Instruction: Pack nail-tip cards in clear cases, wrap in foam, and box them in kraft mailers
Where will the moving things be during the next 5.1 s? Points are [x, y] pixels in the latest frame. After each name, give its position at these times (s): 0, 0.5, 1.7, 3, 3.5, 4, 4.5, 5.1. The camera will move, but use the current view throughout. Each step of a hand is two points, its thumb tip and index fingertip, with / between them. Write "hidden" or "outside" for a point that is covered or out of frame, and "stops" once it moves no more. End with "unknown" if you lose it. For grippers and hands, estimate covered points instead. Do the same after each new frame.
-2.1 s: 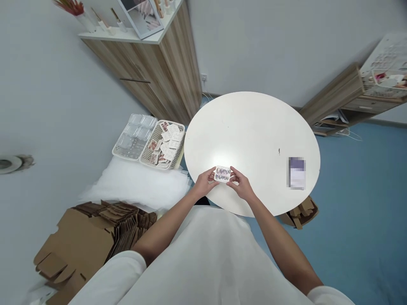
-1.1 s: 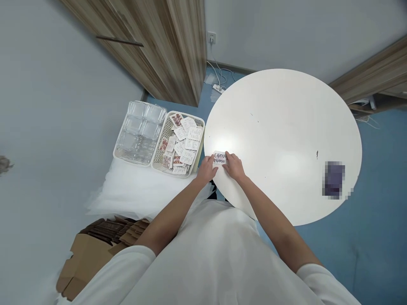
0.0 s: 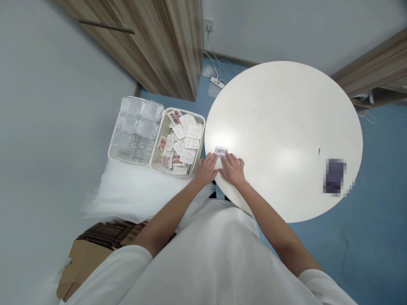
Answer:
clear hinged plastic case: hidden hidden hidden [146, 116] [130, 157] [172, 217] [266, 230] [317, 212]
left hand: [219, 169]/[219, 158] [219, 173]/[220, 161] [159, 230]/[156, 213] [124, 121]/[139, 117] [118, 159]/[118, 151] [163, 225]/[165, 208] [262, 231]/[258, 214] [319, 222]/[311, 206]
right hand: [221, 169]/[222, 159] [229, 175]/[229, 164] [188, 203]/[181, 194] [157, 119]/[156, 106] [137, 159]/[144, 153] [186, 226]/[189, 203] [278, 250]/[276, 225] [317, 220]/[319, 211]

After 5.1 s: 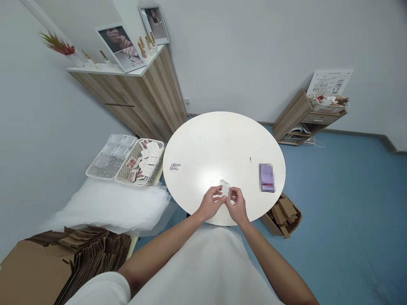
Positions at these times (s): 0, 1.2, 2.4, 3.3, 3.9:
clear hinged plastic case: [225, 191] [214, 189] stops
left hand: [224, 196]/[223, 188] [210, 204]/[213, 177] [210, 201]/[213, 178] [209, 196]/[213, 181] [208, 194]/[210, 187]
right hand: [225, 196]/[228, 190] [221, 194]/[226, 189] [218, 202]/[221, 185] [225, 185]/[224, 183] [225, 183]/[226, 180]

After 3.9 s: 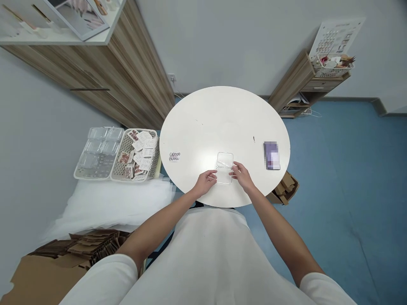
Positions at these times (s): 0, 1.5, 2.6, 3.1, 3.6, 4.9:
white card with purple nail tips: [174, 157] [174, 157] [172, 156] [174, 157] [173, 156] [208, 174]
left hand: [217, 181]/[217, 173] [220, 182]/[219, 177] [171, 164]/[171, 152] [172, 163]/[173, 154] [171, 163]/[172, 151] [205, 183]/[205, 167]
right hand: [233, 168]/[233, 164] [230, 183]/[231, 175] [181, 164]/[182, 154] [181, 163]/[181, 154] [180, 163]/[181, 155] [212, 183]/[215, 166]

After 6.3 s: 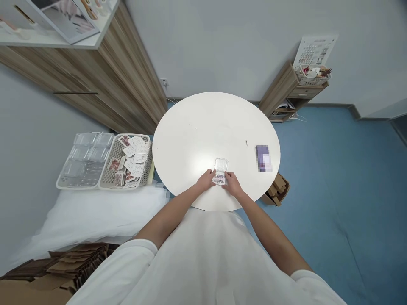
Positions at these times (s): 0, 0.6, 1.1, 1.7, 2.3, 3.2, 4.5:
white card with purple nail tips: [220, 179] [220, 178] [220, 178] [224, 180] [221, 177] [223, 175] [196, 176]
clear hinged plastic case: [221, 176] [220, 176] [220, 177] [224, 178] [221, 176] [223, 174] [196, 175]
left hand: [214, 185]/[217, 172] [213, 183]/[215, 179] [215, 179]/[213, 175] [219, 180]/[217, 176] [215, 175]/[217, 172] [221, 181]/[220, 180] [192, 183]/[189, 171]
right hand: [223, 187]/[223, 172] [225, 183]/[224, 175] [228, 177]/[227, 173] [230, 170]/[228, 167] [230, 172]/[228, 170] [230, 178]/[230, 174] [202, 183]/[203, 165]

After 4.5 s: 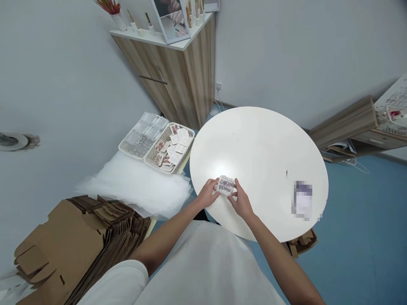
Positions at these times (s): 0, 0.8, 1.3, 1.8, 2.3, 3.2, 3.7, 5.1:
white card with purple nail tips: [226, 186] [202, 162] [200, 160] [201, 155] stops
clear hinged plastic case: [226, 186] [202, 162] [200, 160] [201, 155] stops
white foam sheet: hidden hidden hidden hidden hidden [139, 184] [136, 184] [153, 187]
left hand: [220, 192]/[221, 178] [197, 168]/[196, 159] [196, 167]/[196, 158] [197, 164]/[195, 154] [189, 180]/[188, 171] [165, 205]/[161, 195] [163, 207]/[154, 193] [121, 188]/[130, 166]
right hand: [229, 197]/[236, 179] [203, 168]/[209, 156] [201, 167]/[208, 158] [200, 163]/[209, 155] [200, 179]/[207, 167] [164, 195]/[159, 189] [155, 190]/[158, 194] [153, 172]/[150, 177]

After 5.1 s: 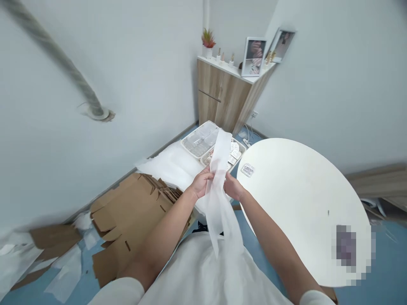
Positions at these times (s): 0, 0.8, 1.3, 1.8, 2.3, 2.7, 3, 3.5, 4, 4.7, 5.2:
white card with purple nail tips: [247, 170] [247, 170] [247, 170] [247, 170] [247, 170] [247, 170] [247, 170] [247, 170] [252, 172] [286, 214] [289, 220]
clear hinged plastic case: [247, 170] [247, 170] [247, 170] [247, 170] [247, 170] [247, 170] [247, 170] [247, 170] [252, 172] [286, 214] [289, 220]
white foam sheet: [219, 186] [294, 208] [297, 214] [284, 212] [289, 208] stops
left hand: [217, 178]/[220, 163] [296, 200]/[294, 191] [301, 200]/[294, 192] [272, 214]/[270, 203] [268, 223]/[276, 212] [267, 224]/[275, 214] [269, 208]/[271, 196] [246, 177]/[243, 165] [245, 175]/[245, 167] [278, 218]/[281, 211] [284, 227]/[284, 217]
right hand: [229, 174]/[217, 177] [345, 225]/[348, 217] [335, 239]/[336, 227] [304, 239]/[313, 231] [281, 242]/[290, 231] [284, 243]/[293, 232] [284, 219]/[292, 208] [258, 183]/[259, 178] [258, 181]/[258, 173] [296, 231]/[294, 221] [296, 238]/[293, 226]

